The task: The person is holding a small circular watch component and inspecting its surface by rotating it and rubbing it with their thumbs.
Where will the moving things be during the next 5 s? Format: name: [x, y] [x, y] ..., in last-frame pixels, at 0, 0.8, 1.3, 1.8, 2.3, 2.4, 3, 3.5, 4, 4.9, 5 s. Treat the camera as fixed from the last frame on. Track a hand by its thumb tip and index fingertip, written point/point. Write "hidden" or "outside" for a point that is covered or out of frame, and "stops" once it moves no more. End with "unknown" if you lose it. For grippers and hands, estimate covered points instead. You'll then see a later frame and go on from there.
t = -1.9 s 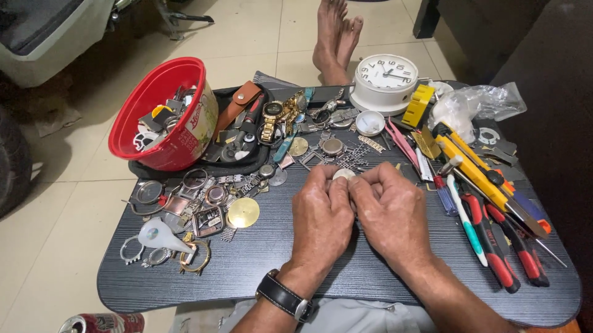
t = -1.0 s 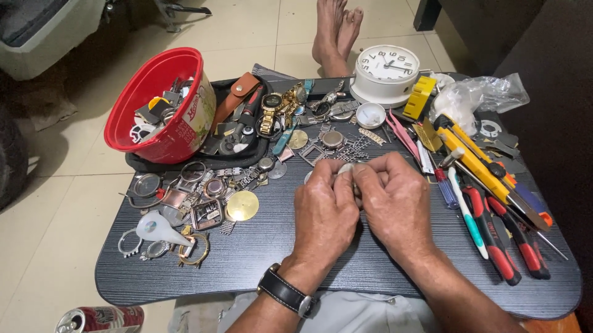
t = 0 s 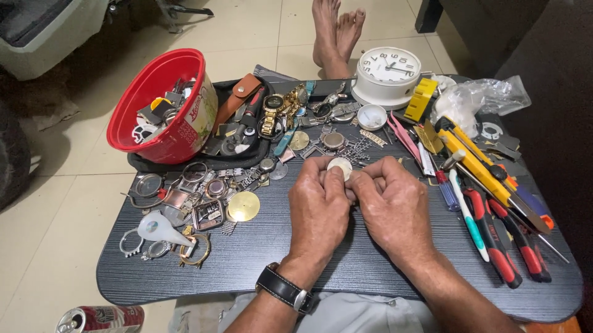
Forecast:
left hand: [334, 171]/[340, 165] [341, 173]/[349, 167] [341, 171]/[343, 163] [338, 173]/[342, 166] [336, 172]/[340, 166] [338, 171]/[342, 165] [339, 174]/[344, 168] [343, 176]/[350, 173] [337, 174]/[343, 169] stops
right hand: [355, 175]/[354, 179] [356, 177]/[355, 180] [357, 173]/[353, 174] [363, 183]/[355, 181] [363, 186]/[356, 183] [362, 183]/[355, 181] stops

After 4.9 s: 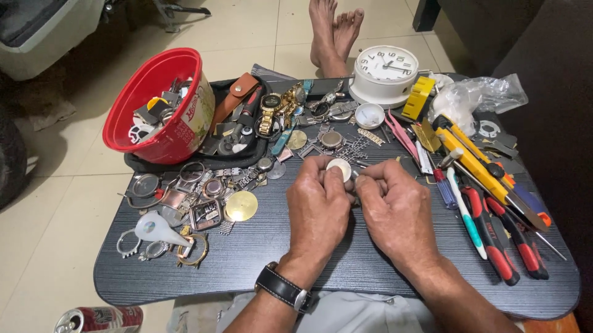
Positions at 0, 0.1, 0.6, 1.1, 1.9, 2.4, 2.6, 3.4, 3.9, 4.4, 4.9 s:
left hand: [335, 168]/[340, 164] [335, 171]/[341, 165] [334, 172]/[340, 163] [335, 171]/[342, 165] [338, 171]/[345, 164] stops

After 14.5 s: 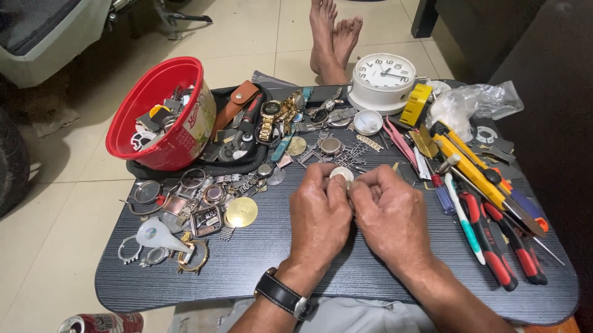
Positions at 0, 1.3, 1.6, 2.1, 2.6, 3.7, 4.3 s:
left hand: [339, 179]/[342, 171] [329, 176]/[332, 165] [335, 176]/[338, 167] [335, 178]/[338, 171] [335, 175]/[341, 167] [335, 178]/[344, 173] [336, 180]/[346, 176]

